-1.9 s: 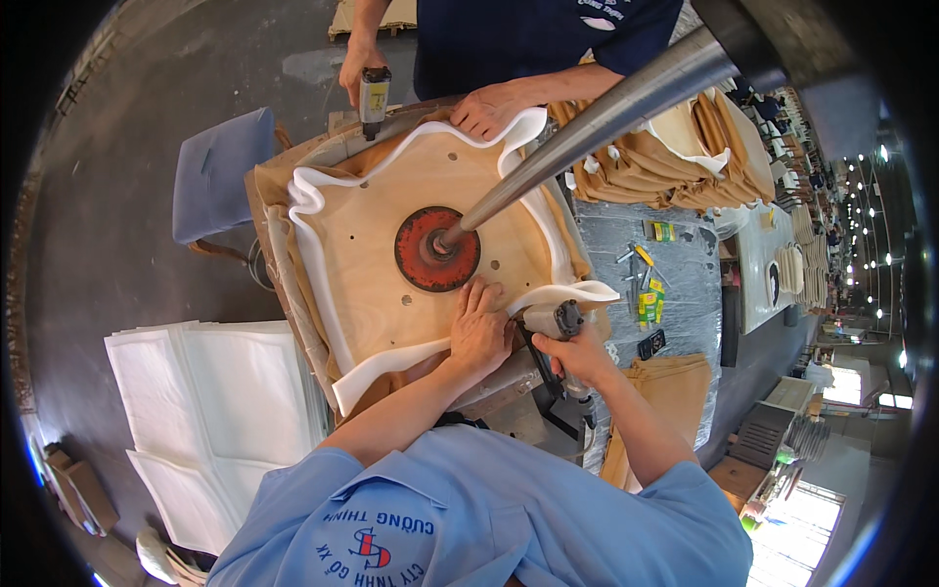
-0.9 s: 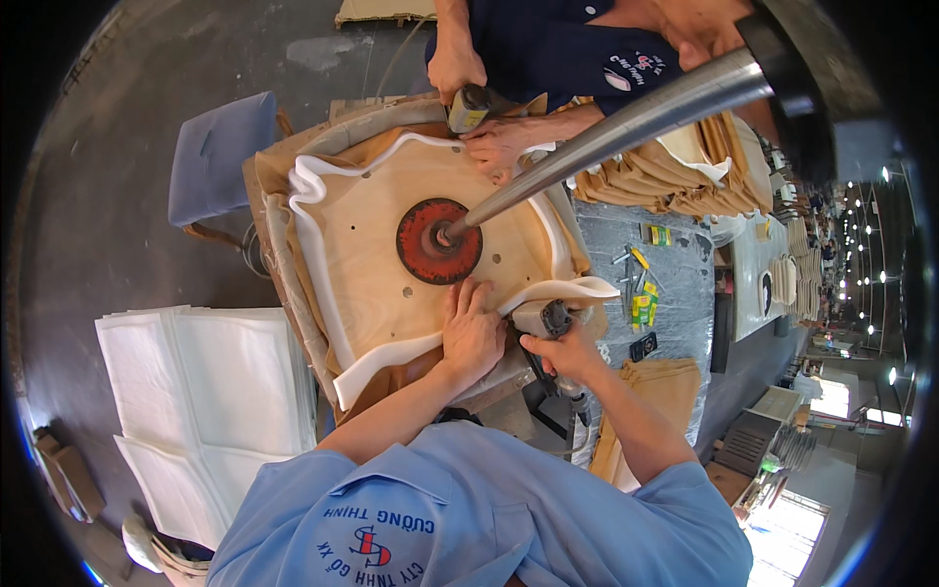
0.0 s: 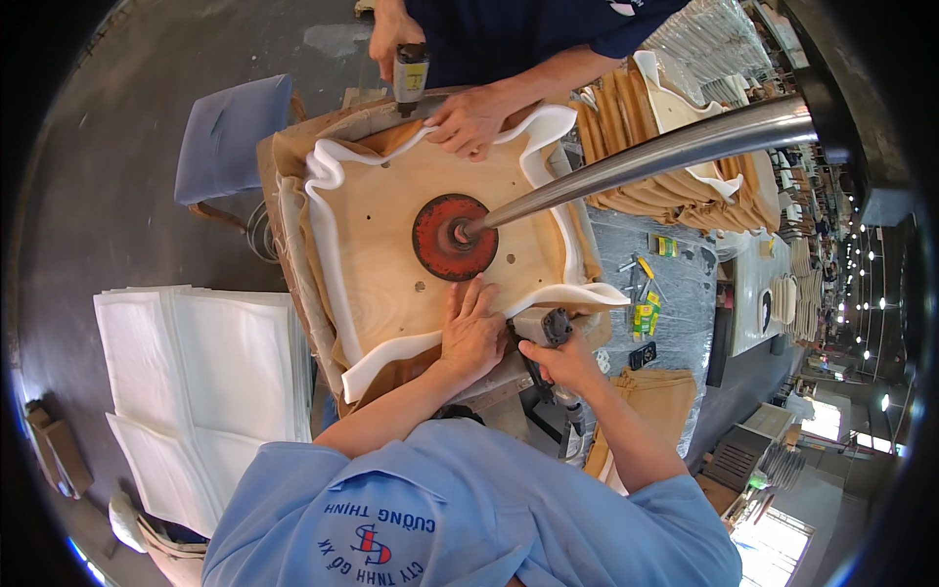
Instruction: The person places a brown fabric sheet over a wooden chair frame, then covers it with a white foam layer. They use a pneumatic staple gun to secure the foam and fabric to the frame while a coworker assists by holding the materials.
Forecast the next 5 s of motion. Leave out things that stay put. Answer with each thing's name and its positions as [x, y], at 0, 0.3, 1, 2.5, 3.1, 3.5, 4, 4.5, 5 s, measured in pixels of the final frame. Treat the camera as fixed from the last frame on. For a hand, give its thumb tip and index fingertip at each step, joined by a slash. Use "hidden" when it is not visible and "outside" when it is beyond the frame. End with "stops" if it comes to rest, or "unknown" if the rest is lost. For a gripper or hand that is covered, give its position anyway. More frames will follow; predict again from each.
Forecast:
grey pneumatic staple gun: [547, 340] [550, 339] [540, 344] [527, 358] [529, 353] [517, 355] [519, 357] [521, 350] [507, 360]
left hand: [503, 332]/[498, 329] [492, 341]/[486, 327] [496, 331]/[486, 331] [483, 342]/[476, 335] [474, 340]/[469, 331] [473, 338]/[472, 330] [471, 331]/[468, 326] [470, 346]/[459, 297] [464, 346]/[458, 294]
right hand: [522, 345]/[527, 338] [525, 344]/[530, 338] [518, 353]/[526, 353] [505, 364]/[514, 364] [504, 359]/[512, 354] [492, 359]/[504, 357] [493, 365]/[503, 360] [493, 357]/[500, 352] [481, 365]/[489, 354]

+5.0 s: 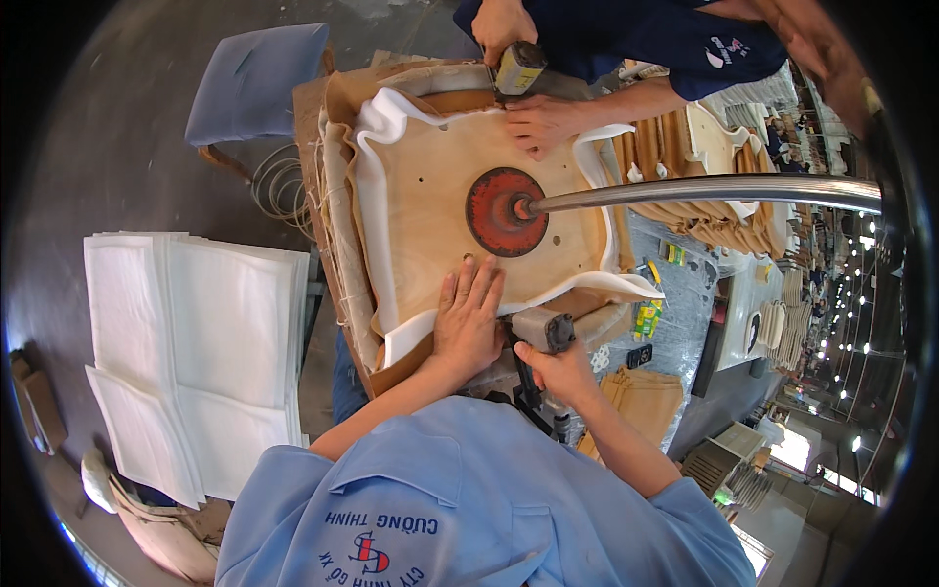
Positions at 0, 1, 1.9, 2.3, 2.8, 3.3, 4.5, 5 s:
grey pneumatic staple gun: [543, 343] [515, 372] [516, 364] [519, 364] [520, 358] [527, 378] [535, 397] [560, 381]
plywood chair seat with white foam and brown fabric: [490, 220] [497, 228] [495, 224] [495, 225] [490, 224] [488, 229] [507, 238] [495, 224]
left hand: [496, 324]/[498, 270] [374, 316]/[367, 286] [357, 335]/[376, 286] [358, 336]/[378, 285] [361, 342]/[379, 292] [354, 312]/[380, 273] [484, 362]/[501, 345] [533, 344]/[531, 329]
right hand: [517, 345]/[523, 335] [488, 370]/[520, 342] [491, 363]/[515, 340] [493, 361]/[518, 338] [494, 358]/[517, 341] [504, 370]/[528, 350] [516, 387]/[541, 368] [544, 379]/[558, 357]

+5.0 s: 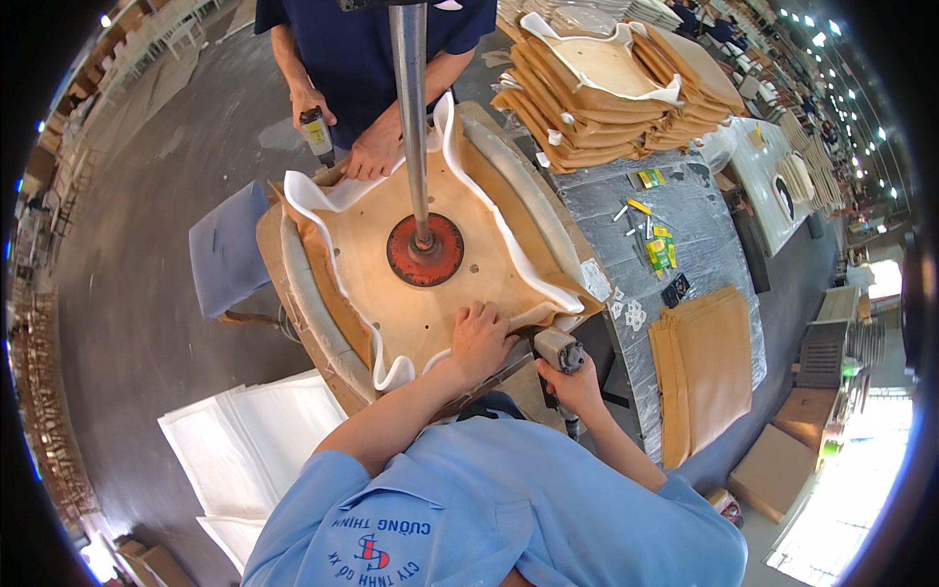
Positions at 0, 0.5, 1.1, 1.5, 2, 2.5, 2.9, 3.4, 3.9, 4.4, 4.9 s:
grey pneumatic staple gun: [558, 358] [557, 335] [549, 319] [556, 321] [552, 321] [503, 365] [489, 362] [520, 374] [549, 334] [548, 325] [541, 322]
left hand: [515, 339]/[507, 327] [517, 326]/[510, 326] [517, 325]/[512, 327] [492, 348]/[483, 345] [463, 366]/[452, 363] [462, 358]/[456, 362] [458, 361]/[456, 363] [475, 348]/[467, 331] [511, 331]/[504, 320] [509, 321]/[510, 308] [506, 323]/[505, 315]
right hand: [537, 364]/[546, 338] [538, 344]/[545, 342] [528, 327]/[540, 328] [524, 323]/[536, 320] [519, 322]/[537, 318] [480, 368]/[488, 363] [469, 368]/[479, 367] [492, 376]/[505, 353] [526, 337]/[533, 336] [519, 329]/[535, 331] [516, 327]/[527, 326]

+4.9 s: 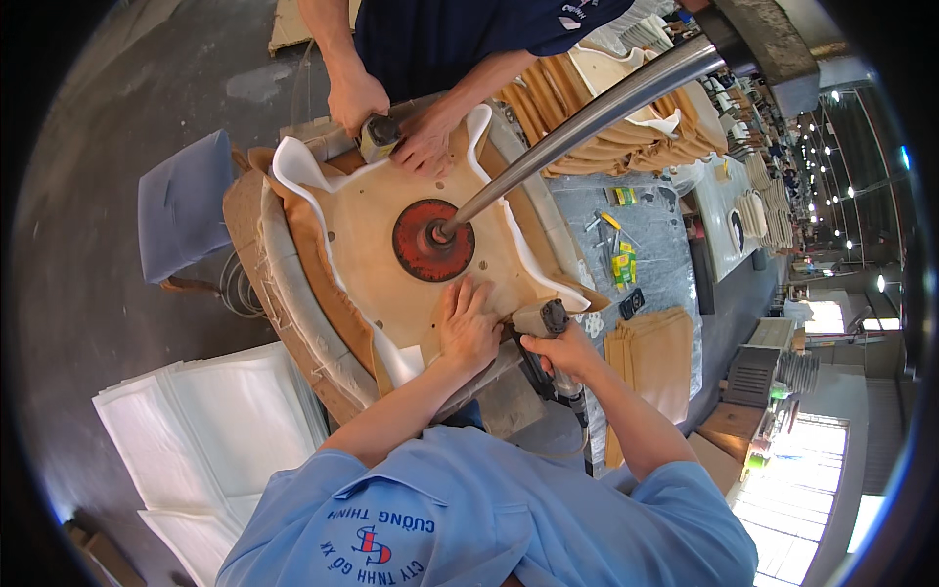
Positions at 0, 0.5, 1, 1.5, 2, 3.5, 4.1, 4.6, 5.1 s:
grey pneumatic staple gun: [543, 335] [545, 333] [534, 336] [525, 339] [515, 341] [497, 358] [588, 395] [605, 410] [591, 415]
left hand: [501, 329]/[499, 320] [495, 333]/[486, 328] [490, 339]/[480, 330] [486, 340]/[475, 330] [478, 338]/[472, 331] [462, 353]/[451, 304] [449, 355]/[435, 309] [440, 344]/[430, 305] [498, 381]/[507, 349]
right hand: [520, 337]/[526, 336] [515, 336]/[522, 333] [507, 340]/[515, 337] [502, 342]/[509, 339] [493, 347]/[502, 340] [480, 359]/[490, 357] [557, 388]/[568, 358] [579, 400]/[587, 397] [563, 401]/[568, 400]

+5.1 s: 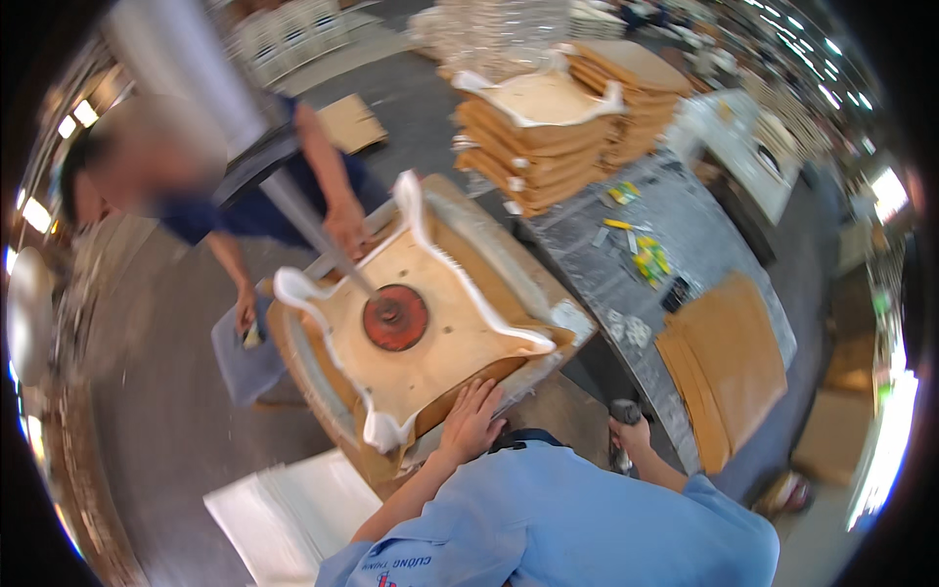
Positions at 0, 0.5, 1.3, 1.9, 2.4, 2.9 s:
grey pneumatic staple gun: [624, 426] [653, 412] [653, 313] stops
brown fabric sheet: [729, 364] [729, 364] [729, 364] [729, 364] [729, 351] [730, 342]
left hand: [498, 416]/[496, 385] [491, 420]/[493, 388] [522, 428]/[504, 394] [520, 405]/[499, 370] [521, 401]/[499, 365] [549, 394]/[525, 362]
right hand: [606, 420]/[614, 417] [648, 402]/[648, 402] [644, 313]/[641, 315] [649, 328]/[653, 330] [682, 339]/[687, 331] [755, 339]/[750, 339]

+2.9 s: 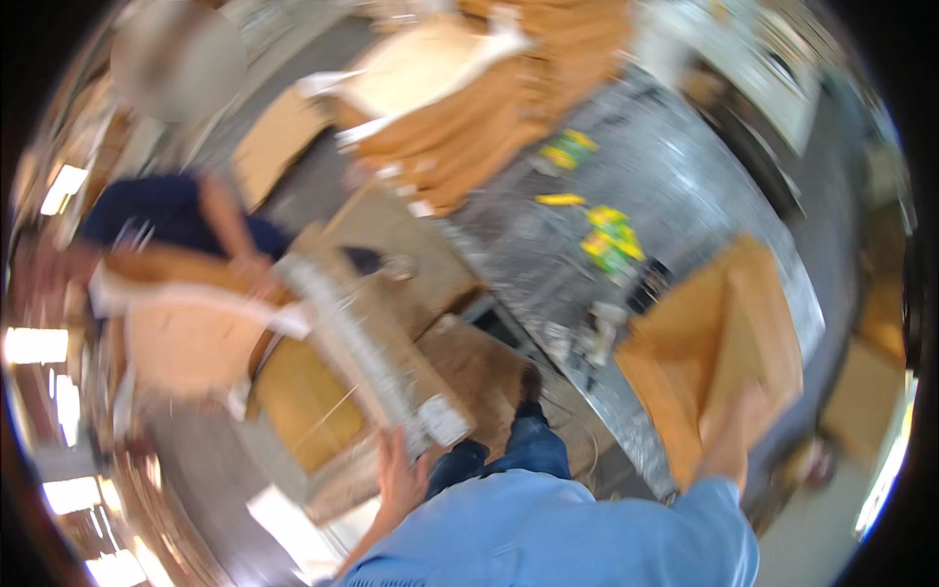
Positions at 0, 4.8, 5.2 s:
brown fabric sheet: [726, 352] [442, 441] [255, 410]
left hand: [423, 458]/[396, 424] [276, 476]/[290, 476] [170, 401]/[177, 390]

